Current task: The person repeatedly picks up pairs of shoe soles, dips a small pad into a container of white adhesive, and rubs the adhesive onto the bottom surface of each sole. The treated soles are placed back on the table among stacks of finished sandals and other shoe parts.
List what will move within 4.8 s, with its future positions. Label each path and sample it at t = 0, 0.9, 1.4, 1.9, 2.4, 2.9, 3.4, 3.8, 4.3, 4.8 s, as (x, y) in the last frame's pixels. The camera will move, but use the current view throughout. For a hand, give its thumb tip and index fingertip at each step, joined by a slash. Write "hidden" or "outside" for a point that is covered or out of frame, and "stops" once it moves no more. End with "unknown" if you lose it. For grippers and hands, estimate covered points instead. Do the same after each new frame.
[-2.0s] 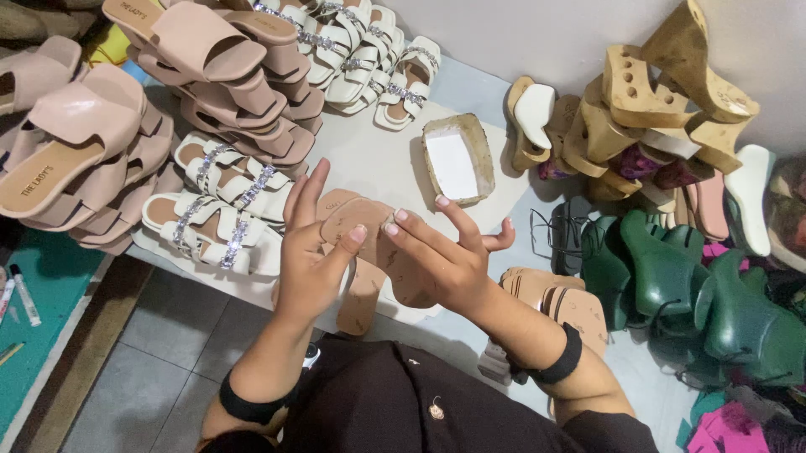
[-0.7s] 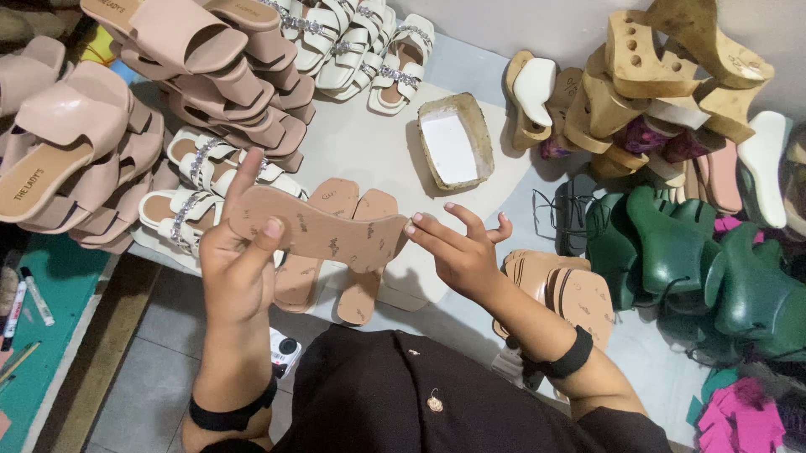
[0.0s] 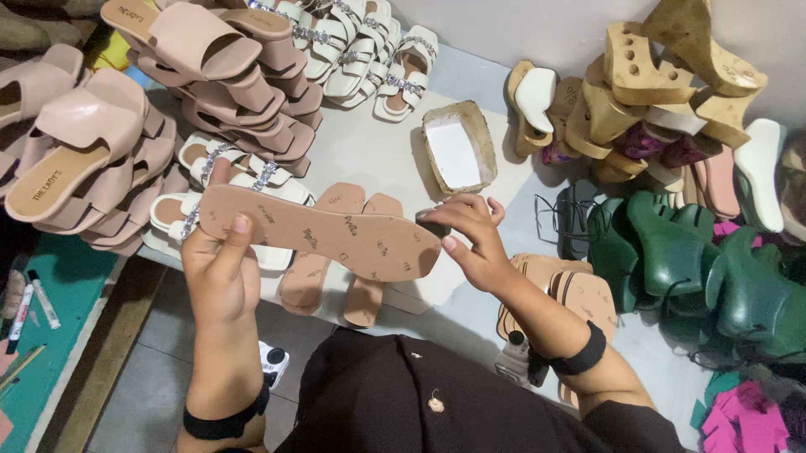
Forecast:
tan patterned shoe sole: (321, 234) (427, 287) (360, 309) (342, 297) (353, 264) (342, 267) (299, 292) (257, 302) (229, 300) (240, 300)
small round grey applicator pad: (431, 223) (449, 269) (471, 210) (459, 151) (462, 154) (471, 131) (300, 243) (240, 269) (234, 275) (259, 275)
left hand: (242, 221)/(242, 189) (409, 309)/(399, 276) (354, 321)/(341, 315) (339, 309)/(323, 311) (341, 273)/(334, 271) (333, 264)/(328, 261) (293, 279)/(294, 278) (252, 289)/(256, 287) (219, 300)/(211, 307) (220, 309)/(222, 305)
right hand: (440, 240)/(425, 221) (446, 298)/(446, 280) (474, 222)/(475, 194) (467, 161)/(458, 148) (470, 163)/(461, 154) (476, 142)/(476, 126) (322, 258)/(315, 261) (273, 276)/(251, 274) (261, 290)/(240, 280) (274, 288)/(275, 281)

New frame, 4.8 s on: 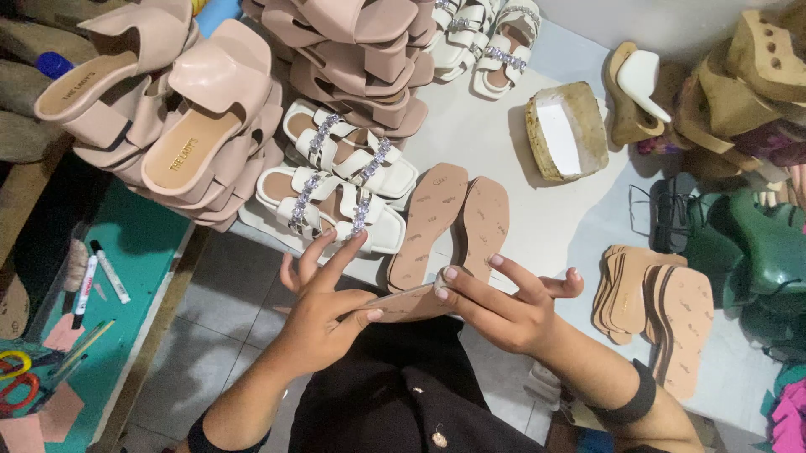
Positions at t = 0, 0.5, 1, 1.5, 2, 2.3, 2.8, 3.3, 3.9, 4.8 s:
tan patterned shoe sole: (398, 306) (367, 281) (386, 291) (328, 271) (408, 264) (434, 262) (443, 244) (419, 232) (416, 232) (466, 223)
small round grey applicator pad: (442, 282) (469, 253) (433, 242) (532, 235) (517, 256) (518, 254) stops
left hand: (380, 315)/(374, 310) (345, 303)/(336, 301) (367, 306)/(358, 303) (308, 285)/(299, 293) (395, 259)/(383, 256) (429, 255)/(414, 260) (454, 294)/(421, 240) (424, 277)/(403, 245) (423, 276)/(379, 252) (454, 299)/(453, 257)
right hand: (451, 296)/(447, 287) (490, 260)/(469, 259) (455, 256)/(437, 256) (540, 242)/(540, 231) (521, 271)/(524, 249) (493, 264)/(502, 208) (475, 234)/(438, 209) (455, 207)/(421, 179) (448, 215)/(415, 180) (580, 262)/(592, 233)

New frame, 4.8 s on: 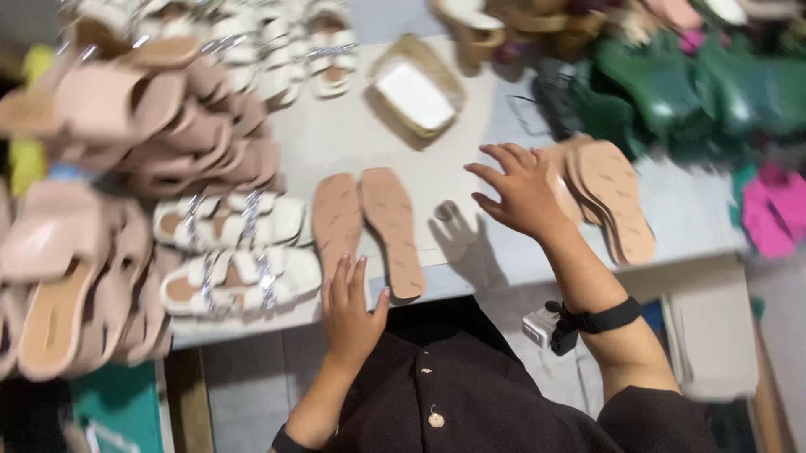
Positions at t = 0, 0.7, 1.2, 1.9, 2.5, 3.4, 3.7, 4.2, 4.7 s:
small round grey applicator pad: (445, 211) (445, 211) (445, 211) (445, 211) (463, 212) (481, 190) (478, 132) (443, 94) (441, 101)
tan patterned shoe sole: (617, 199) (621, 183) (647, 179) (500, 288) (368, 278) (377, 258) (391, 247) (412, 223) (416, 206)
left hand: (386, 293)/(361, 260) (555, 258)/(556, 239) (578, 258)/(574, 239) (512, 274)/(490, 246) (367, 285)/(381, 260) (372, 250)/(361, 241) (387, 250)/(380, 243) (402, 235)/(394, 234) (405, 213)/(392, 211)
right hand: (475, 200)/(467, 170) (617, 240)/(650, 200) (659, 229)/(670, 202) (590, 301)/(562, 243) (477, 228)/(469, 198) (482, 193)/(481, 185) (483, 145)/(480, 135) (447, 96)/(446, 86) (445, 104)/(440, 94)

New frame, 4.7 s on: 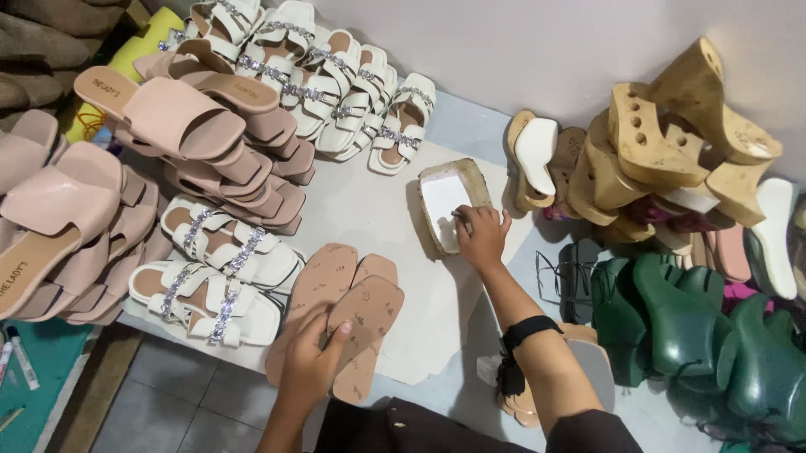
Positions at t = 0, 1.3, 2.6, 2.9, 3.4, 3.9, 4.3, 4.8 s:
small round grey applicator pad: (460, 216) (462, 218) (467, 238) (460, 227) (466, 228) (444, 328) (401, 341) (399, 356)
tan patterned shoe sole: (356, 327) (357, 326) (329, 358) (331, 338) (349, 341) (370, 369) (373, 370) (367, 381)
left hand: (348, 324)/(343, 310) (345, 324)/(344, 315) (319, 347)/(322, 337) (321, 330)/(322, 321) (343, 331)/(339, 329) (363, 364)/(356, 357) (363, 373)/(357, 362) (357, 388)/(353, 380)
right hand: (458, 225)/(458, 214) (461, 224)/(460, 214) (480, 242)/(466, 236) (472, 234)/(459, 231) (471, 232)/(464, 226) (466, 318)/(463, 315) (429, 338)/(402, 336) (424, 350)/(399, 351)

